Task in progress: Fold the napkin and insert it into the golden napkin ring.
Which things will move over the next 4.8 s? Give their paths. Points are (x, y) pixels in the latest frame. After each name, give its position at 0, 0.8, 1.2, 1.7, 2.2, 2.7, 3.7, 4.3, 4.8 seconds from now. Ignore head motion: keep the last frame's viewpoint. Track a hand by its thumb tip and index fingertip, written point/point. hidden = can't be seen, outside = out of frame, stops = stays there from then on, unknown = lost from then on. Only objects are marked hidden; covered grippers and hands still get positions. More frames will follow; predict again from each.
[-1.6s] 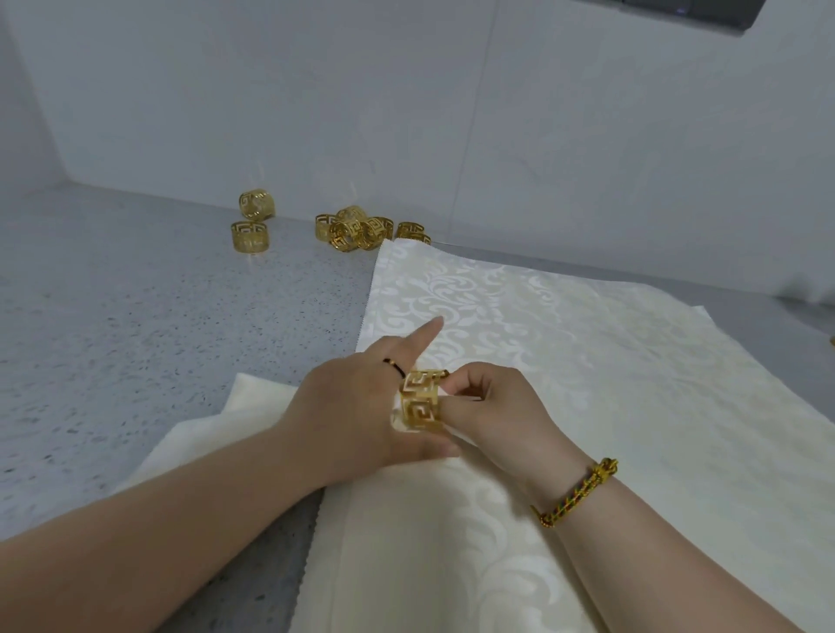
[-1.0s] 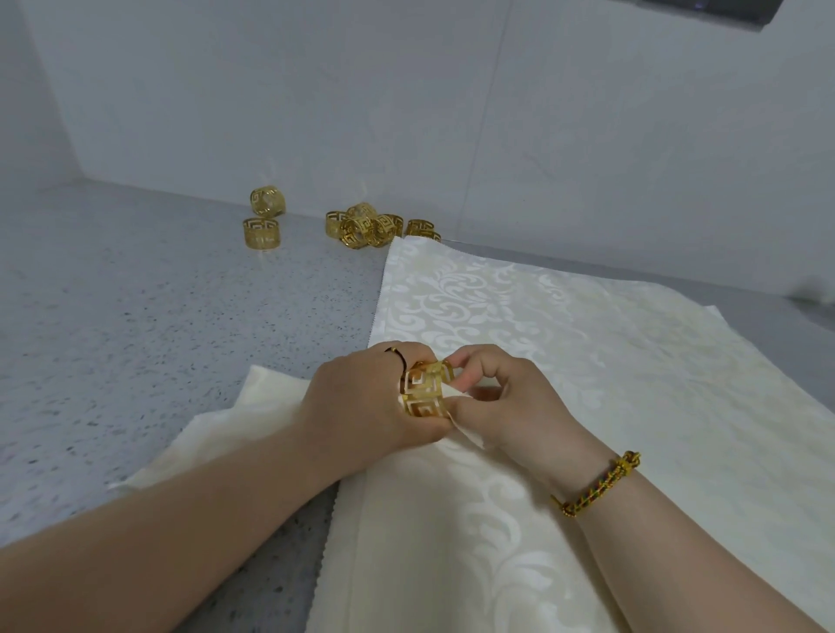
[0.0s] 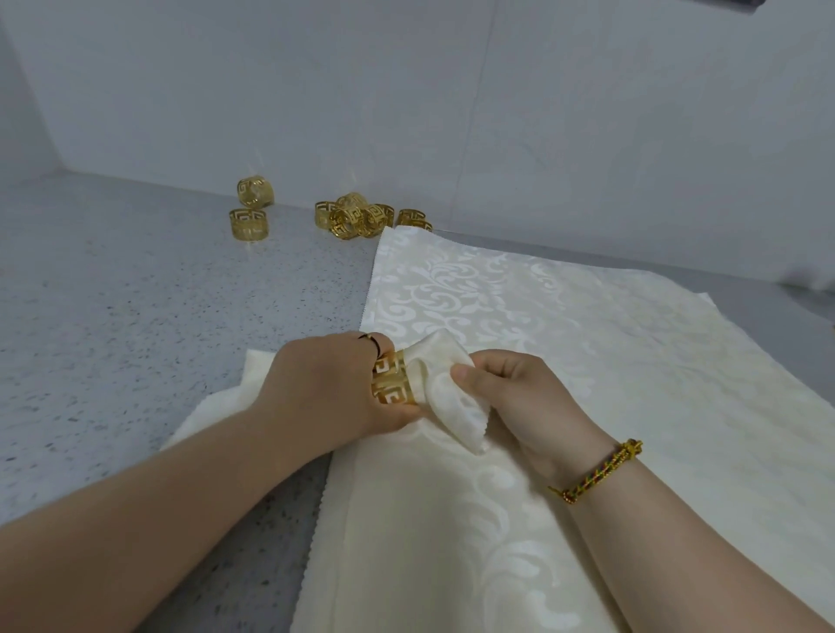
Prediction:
gold Greek-key napkin ring: (393, 378) (386, 378) (404, 387) (405, 379) (408, 379) (407, 379) (397, 399) stops
cream damask napkin: (372, 389) (377, 386) (393, 391) (398, 385) (400, 384) (405, 385) (413, 403) (372, 403) (369, 399)
left hand: (433, 392)/(394, 360) (405, 426)/(401, 299) (345, 357)/(370, 341) (328, 452)/(372, 373) (352, 368)/(341, 394) (336, 335)/(325, 306) (425, 440)/(418, 374) (358, 400)/(338, 411) (315, 379)/(280, 408)
right hand: (447, 367)/(452, 391) (429, 396)/(428, 349) (491, 390)/(476, 411) (455, 407)/(428, 395) (427, 403)/(415, 329) (460, 344)/(459, 353) (442, 419)/(414, 363) (352, 426)/(337, 345) (373, 430)/(367, 373)

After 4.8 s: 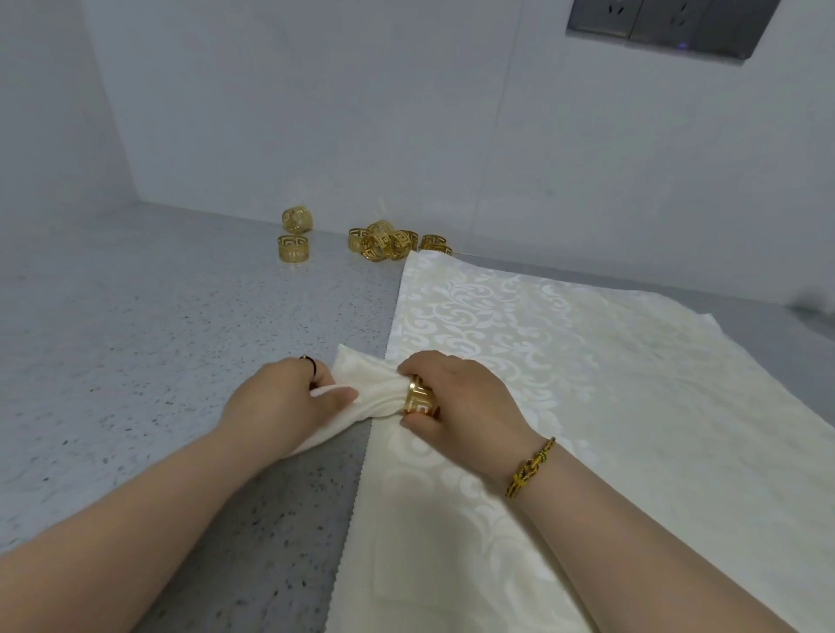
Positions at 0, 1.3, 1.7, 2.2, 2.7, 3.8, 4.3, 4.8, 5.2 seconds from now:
gold Greek-key napkin ring: (419, 397) (400, 374) (264, 288) (162, 222) (171, 208) (176, 200) stops
cream damask napkin: (398, 395) (398, 377) (263, 290) (163, 221) (174, 209) stops
left hand: (354, 378)/(327, 399) (322, 365)/(317, 343) (198, 284)/(176, 259) (105, 216)/(111, 208) (149, 193)/(142, 191) (144, 216)/(148, 196) (218, 207)/(217, 188) (353, 321)/(359, 314) (421, 497)/(422, 418)
right hand: (401, 420)/(397, 374) (455, 357)/(475, 370) (321, 290)/(313, 293) (214, 226)/(208, 206) (212, 210)/(221, 210) (214, 203)/(229, 205) (284, 216)/(276, 215) (424, 335)/(421, 322) (470, 425)/(465, 379)

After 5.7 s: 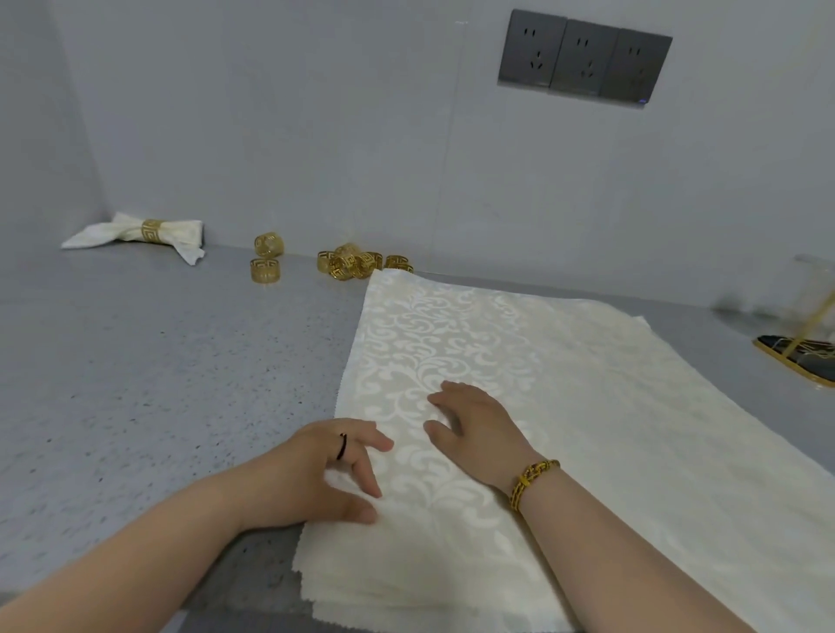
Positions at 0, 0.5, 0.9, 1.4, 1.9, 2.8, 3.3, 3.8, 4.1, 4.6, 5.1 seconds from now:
cream damask napkin: (535, 405) (535, 405) (528, 410) (531, 396) (530, 402) (430, 377) (390, 402) (374, 386) (375, 364) (409, 352) (420, 375)
left hand: (378, 535)/(399, 498) (400, 490)/(364, 504) (406, 563)/(416, 454) (354, 437)/(371, 474) (290, 442)/(304, 454) (198, 361)/(188, 382) unknown
right hand: (423, 411)/(420, 380) (401, 517)/(390, 481) (421, 460)/(447, 487) (540, 505)/(506, 474) (748, 492)/(719, 493) (526, 269)/(528, 275) (442, 288)/(438, 292) (428, 278)/(439, 252) (414, 309)/(410, 298) (519, 435)/(498, 424) (493, 394)/(508, 380)

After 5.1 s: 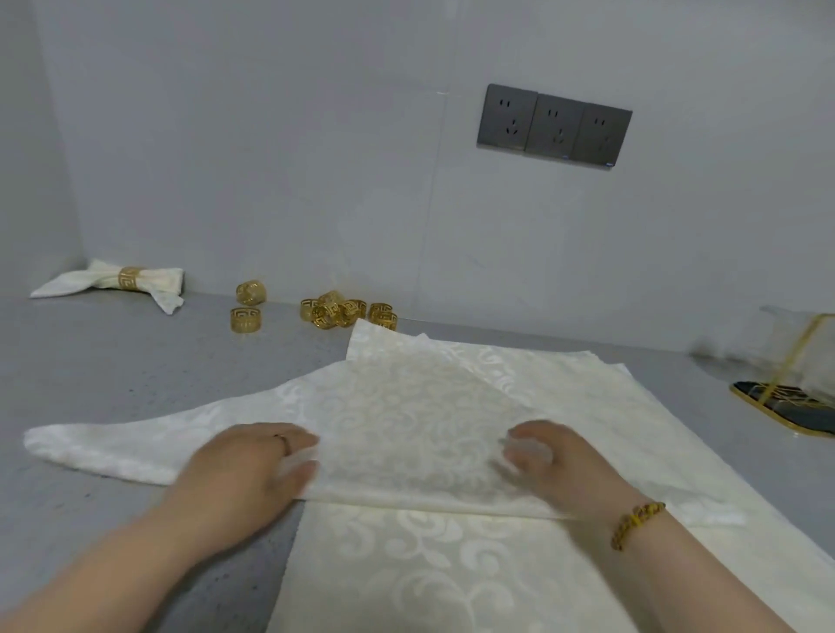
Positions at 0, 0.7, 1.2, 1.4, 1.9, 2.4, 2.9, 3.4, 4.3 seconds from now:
cream damask napkin: (404, 437) (409, 439) (417, 437) (410, 436) (389, 450) (388, 450) (383, 456) (383, 447) (394, 452)
left hand: (326, 455)/(333, 419) (398, 484)/(393, 420) (328, 452)/(307, 414) (372, 411)/(366, 380) (376, 432)/(401, 391) (388, 418)/(379, 451) (385, 416)/(365, 466) (391, 463)/(393, 403) (381, 352)/(376, 375)
right hand: (480, 457)/(495, 438) (428, 462)/(432, 464) (575, 461)/(588, 447) (539, 414)/(539, 410) (421, 343)/(429, 353) (413, 337)/(417, 334) (405, 347)/(413, 348) (414, 346)/(421, 336) (408, 369)/(396, 372)

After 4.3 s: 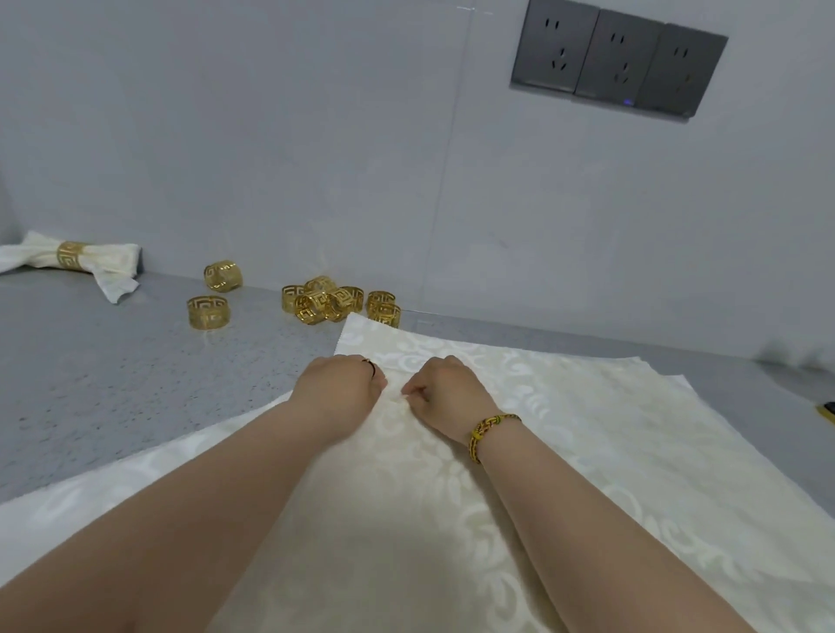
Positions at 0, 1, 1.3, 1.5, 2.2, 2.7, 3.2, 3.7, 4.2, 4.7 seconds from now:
cream damask napkin: (391, 502) (391, 516) (391, 532) (394, 532) (391, 524) (397, 529) (399, 533) (397, 541) (395, 550) (387, 552)
left hand: (378, 365)/(370, 395) (386, 369)/(395, 387) (384, 397)/(398, 400) (389, 378)/(384, 412) (397, 391)/(392, 379) (348, 468)/(372, 459) (381, 440)/(381, 410) (364, 466)/(373, 458) (366, 480)/(361, 488) (359, 484)/(348, 471)
right hand: (413, 387)/(398, 388) (422, 386)/(413, 391) (413, 413)/(400, 412) (411, 401)/(408, 420) (412, 393)/(397, 374) (428, 433)/(410, 430) (408, 448)/(405, 416) (428, 451)/(408, 452) (419, 482)/(428, 504) (415, 493)/(419, 475)

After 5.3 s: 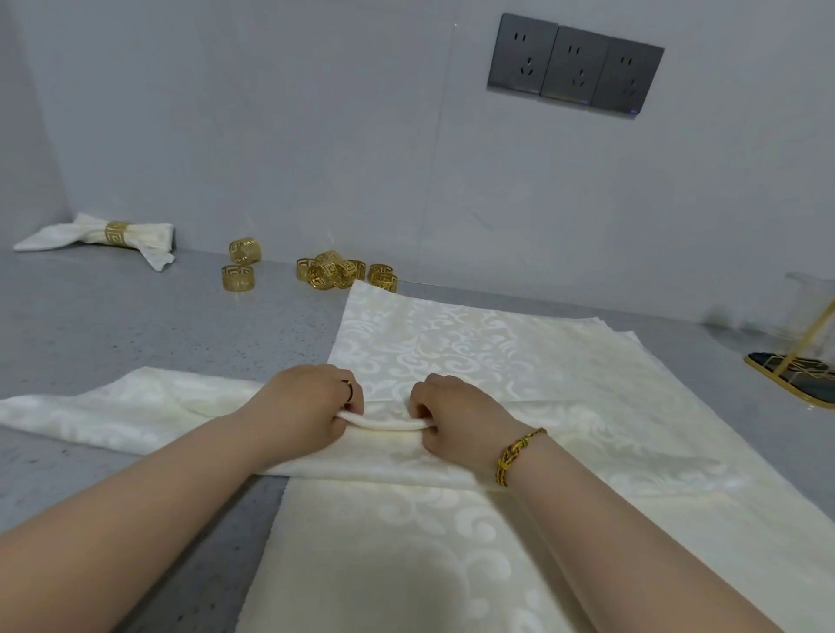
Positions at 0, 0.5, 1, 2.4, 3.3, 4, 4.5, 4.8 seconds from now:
cream damask napkin: (388, 444) (384, 442) (385, 444) (396, 463) (381, 465) (421, 467) (507, 477) (510, 483)
left hand: (353, 413)/(367, 411) (358, 418)/(362, 391) (351, 405)/(349, 407) (311, 456)/(304, 405) (254, 464)/(243, 448) (379, 391)/(361, 390) (486, 460)/(452, 459) (449, 409)/(470, 450)
right hand: (422, 423)/(410, 417) (409, 427)/(412, 402) (417, 423)/(420, 416) (572, 464)/(595, 444) (325, 458)/(304, 444) (305, 466)/(307, 433) (488, 467)/(462, 469) (486, 434)/(465, 446)

